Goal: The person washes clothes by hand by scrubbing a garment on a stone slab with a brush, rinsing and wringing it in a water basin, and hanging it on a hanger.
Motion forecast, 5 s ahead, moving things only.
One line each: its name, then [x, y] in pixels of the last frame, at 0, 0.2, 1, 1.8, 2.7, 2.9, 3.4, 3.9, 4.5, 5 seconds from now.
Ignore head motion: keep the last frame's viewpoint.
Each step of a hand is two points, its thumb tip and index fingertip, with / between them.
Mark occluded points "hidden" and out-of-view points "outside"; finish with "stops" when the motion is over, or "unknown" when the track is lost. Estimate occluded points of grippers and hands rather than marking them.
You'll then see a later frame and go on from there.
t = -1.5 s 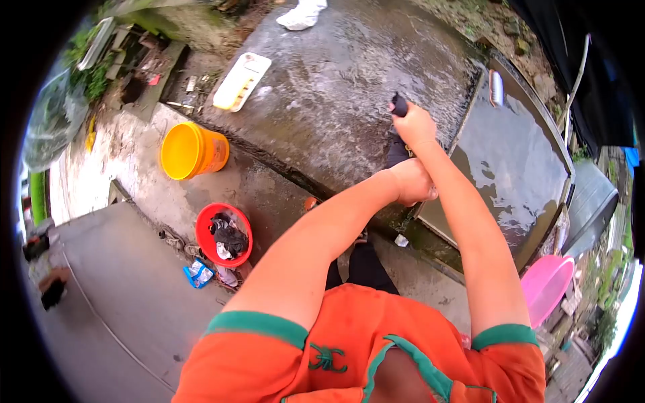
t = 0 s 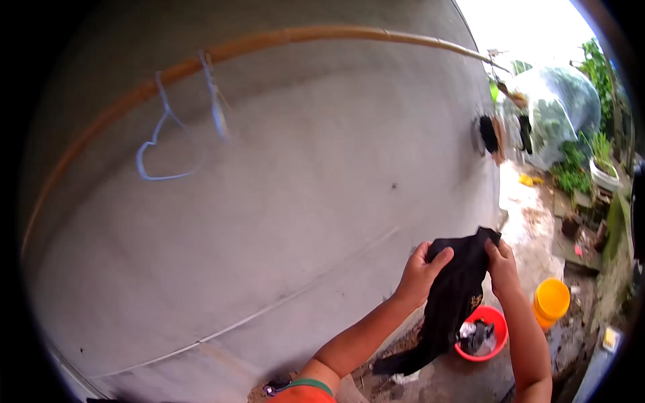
black garment: [450, 292] [426, 290] [410, 290] [456, 305] [354, 349] [365, 336] [402, 312] [464, 335] [475, 306] [513, 318]
white wire hanger: hidden hidden [224, 109] [224, 109] [250, 104] [245, 99] [341, 177] [444, 273] [456, 260] [491, 249]
left hand: [451, 252]/[448, 245] [420, 239]/[418, 231] [394, 207]/[390, 202] [375, 283]/[379, 276] [378, 296]/[380, 286] [384, 295]/[386, 285] [403, 286]/[407, 277] [426, 329]/[440, 321] [419, 277]/[417, 274] [492, 274]/[486, 267]
right hand: [485, 242]/[478, 239] [468, 228]/[457, 221] [439, 249]/[433, 238] [445, 231]/[448, 231] [224, 84]/[230, 89] [227, 73]/[233, 78] [428, 155]/[429, 162] [514, 210]/[506, 199] [512, 259]/[499, 264] [524, 253]/[514, 254]

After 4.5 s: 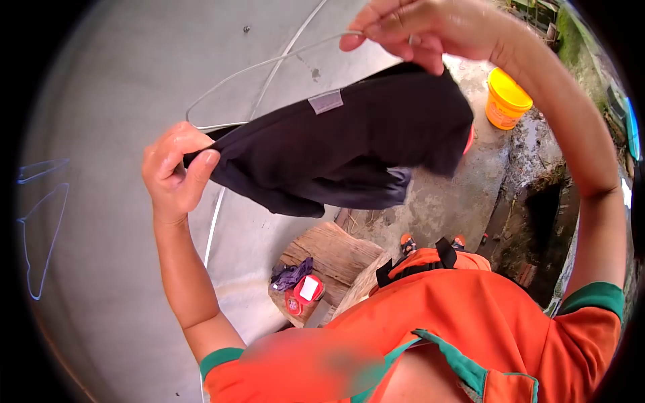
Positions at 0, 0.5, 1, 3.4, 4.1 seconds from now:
black garment: [338, 141] [425, 146] hidden hidden [270, 57]
white wire hanger: [282, 81] [318, 36] hidden hidden hidden
left hand: [216, 150]/[208, 148] [319, 79]/[296, 75] unknown
right hand: [375, 36]/[357, 52] [370, 10]/[355, 24] unknown

